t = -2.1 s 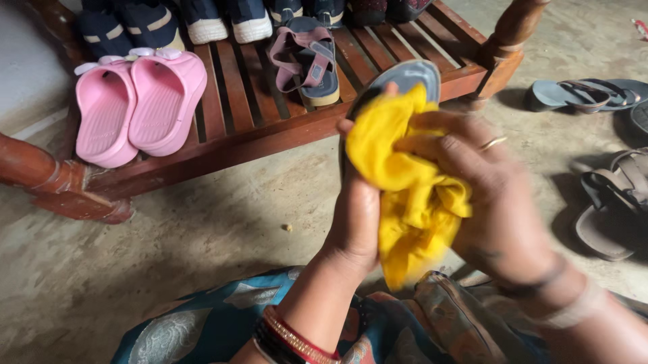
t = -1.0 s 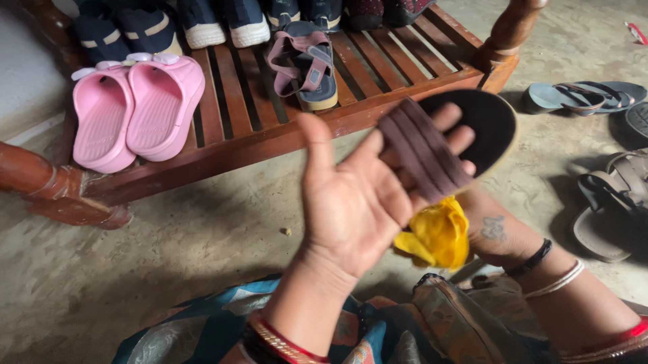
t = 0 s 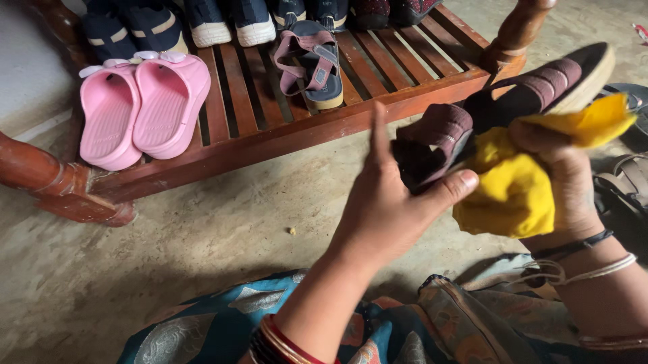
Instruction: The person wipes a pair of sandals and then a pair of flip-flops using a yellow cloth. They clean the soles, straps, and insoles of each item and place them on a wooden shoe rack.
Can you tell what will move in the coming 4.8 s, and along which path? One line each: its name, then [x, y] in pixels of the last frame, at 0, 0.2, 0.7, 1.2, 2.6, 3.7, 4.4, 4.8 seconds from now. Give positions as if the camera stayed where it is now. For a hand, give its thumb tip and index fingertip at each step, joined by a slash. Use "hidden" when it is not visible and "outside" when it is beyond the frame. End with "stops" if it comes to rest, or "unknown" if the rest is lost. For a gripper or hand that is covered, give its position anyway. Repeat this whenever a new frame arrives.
yellow cloth: [514, 182] [535, 173] [389, 249] [407, 194] [536, 158] [554, 111] [526, 152] [566, 99]
grey sandal with mauve straps: [501, 113] [498, 133] [426, 143] [429, 124] [493, 107] [470, 160] [441, 142] [478, 163]
left hand: [470, 178]/[372, 106] [496, 215]/[420, 124] [405, 148]/[430, 161] [376, 138]/[418, 144] [458, 197]/[382, 98] [456, 184]/[421, 135] [430, 162]/[410, 126] [446, 197]/[429, 145]
right hand: [520, 135]/[494, 132] [542, 122]/[506, 107] [388, 240]/[400, 196] [410, 191]/[436, 135] [545, 120]/[492, 99] [475, 159]/[484, 116] [487, 112]/[455, 100] [560, 72]/[521, 60]

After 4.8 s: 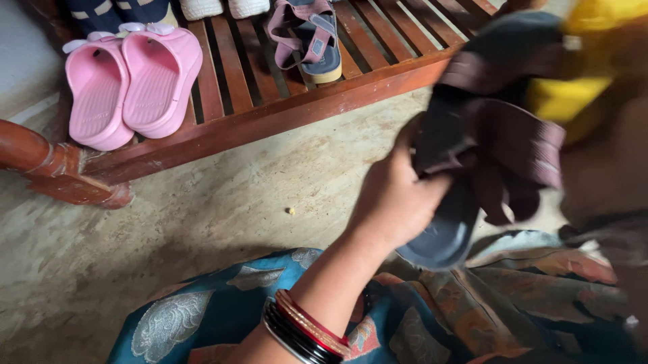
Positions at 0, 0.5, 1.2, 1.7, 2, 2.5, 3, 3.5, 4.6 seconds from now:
yellow cloth: [587, 61] [463, 138] [413, 186] [602, 97] [425, 168] [625, 103] [462, 148] [512, 107] [399, 234]
grey sandal with mauve straps: [486, 136] [392, 102] [347, 83] [500, 138] [356, 95] [522, 159] [380, 110] [423, 122] [418, 118]
left hand: [451, 173]/[435, 119] [398, 114]/[389, 87] [350, 113]/[343, 95] [476, 174]/[444, 115] [362, 117]/[338, 101] [495, 194]/[453, 136] [383, 123]/[383, 119] [421, 143]/[381, 111] [386, 120]/[444, 125]
right hand: [583, 29]/[539, 18] [469, 136]/[475, 88] [418, 181]/[411, 152] [545, 89]/[514, 85] [437, 155]/[414, 156] [448, 130]/[430, 120] [460, 141]/[434, 131] [490, 99]/[467, 93] [381, 205]/[399, 169]

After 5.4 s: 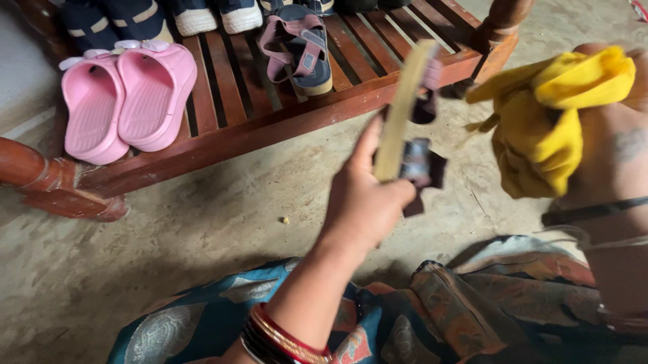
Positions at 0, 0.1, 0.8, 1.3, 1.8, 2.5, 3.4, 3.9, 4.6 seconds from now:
yellow cloth: [544, 116] [509, 136] [554, 215] [472, 154] [413, 174] [445, 177] outside outside outside
grey sandal with mauve straps: [403, 136] [393, 131] [345, 132] [374, 109] [348, 92] [376, 90] outside outside outside
left hand: [411, 187]/[383, 100] [402, 182]/[378, 107] [358, 155]/[337, 106] [368, 126]/[374, 109] [328, 114]/[336, 96] [351, 116]/[353, 92] outside/[529, 20] unknown
right hand: [576, 66]/[576, 51] [520, 90]/[506, 78] [501, 139]/[483, 125] [477, 116]/[458, 113] [410, 184]/[398, 142] [404, 172]/[401, 136] outside outside outside

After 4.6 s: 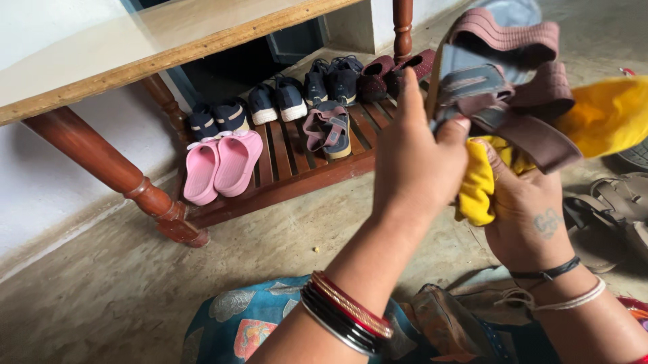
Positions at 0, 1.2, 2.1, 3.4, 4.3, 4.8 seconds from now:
yellow cloth: [582, 126] [546, 138] [504, 140] [520, 164] [488, 149] [481, 145]
grey sandal with mauve straps: [491, 91] [464, 133] [417, 160] [397, 182] [400, 197] [379, 183]
left hand: [455, 125]/[407, 82] [440, 173]/[436, 134] [367, 129]/[386, 119] [433, 174]/[384, 123] [411, 201]/[357, 166] [376, 170]/[333, 153]
right hand: [488, 145]/[486, 130] [483, 149]/[495, 131] [478, 151]/[506, 117] [557, 144]/[526, 127] [467, 165]/[466, 138] [476, 164]/[499, 116]

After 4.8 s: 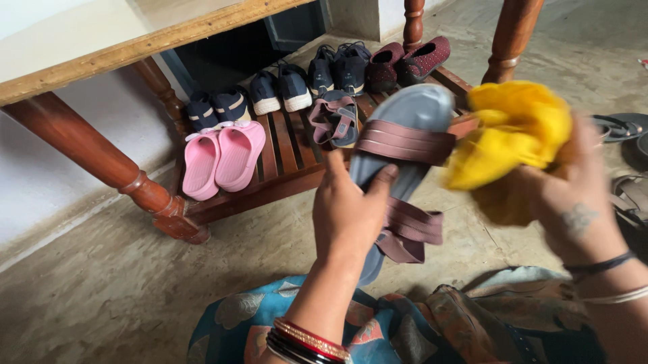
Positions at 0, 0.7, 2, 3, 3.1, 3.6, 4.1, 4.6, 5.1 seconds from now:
yellow cloth: [511, 142] [563, 162] [526, 160] [503, 219] [496, 227] [475, 212] [427, 211] [448, 212] [477, 198]
grey sandal with mauve straps: [397, 182] [449, 206] [443, 205] [452, 130] [447, 119] [426, 118] [362, 104] [422, 122] [446, 136]
left hand: [395, 168]/[346, 148] [447, 193]/[406, 153] [441, 189]/[395, 157] [473, 199]/[429, 144] [459, 191]/[421, 136] [396, 159]/[389, 149] [344, 142]/[343, 134] [400, 166]/[389, 146] [427, 177]/[415, 170]
right hand: [505, 162]/[534, 111] [559, 136]/[584, 83] [515, 151]/[533, 136] [491, 178]/[482, 122] [481, 187]/[466, 141] [443, 214]/[435, 177] [414, 239]/[413, 208] [440, 217]/[447, 193] [471, 201]/[483, 130]

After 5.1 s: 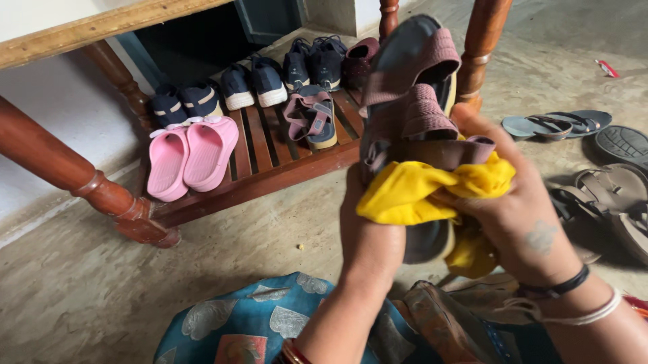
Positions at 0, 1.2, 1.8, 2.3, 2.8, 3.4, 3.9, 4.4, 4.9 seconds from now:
yellow cloth: [446, 192] [467, 185] [487, 139] [523, 139] [472, 164] [425, 194] [428, 181] [401, 199] [394, 198]
grey sandal with mauve straps: [415, 131] [427, 129] [410, 128] [432, 119] [390, 186] [405, 228] [413, 221] [393, 237] [395, 241]
left hand: [398, 172]/[387, 166] [416, 167]/[399, 133] [366, 129]/[371, 129] [410, 161]/[397, 164] [383, 156]/[364, 128] [400, 211]/[405, 159] [407, 225]/[403, 201] [388, 225]/[388, 206] [392, 223]/[394, 220]
right hand: [440, 195]/[451, 125] [468, 176]/[476, 123] [432, 170]/[411, 155] [444, 172]/[455, 127] [497, 178]/[505, 137] [419, 209]/[424, 185] [434, 194]/[434, 149] [406, 226]/[406, 191] [401, 206]/[405, 186]

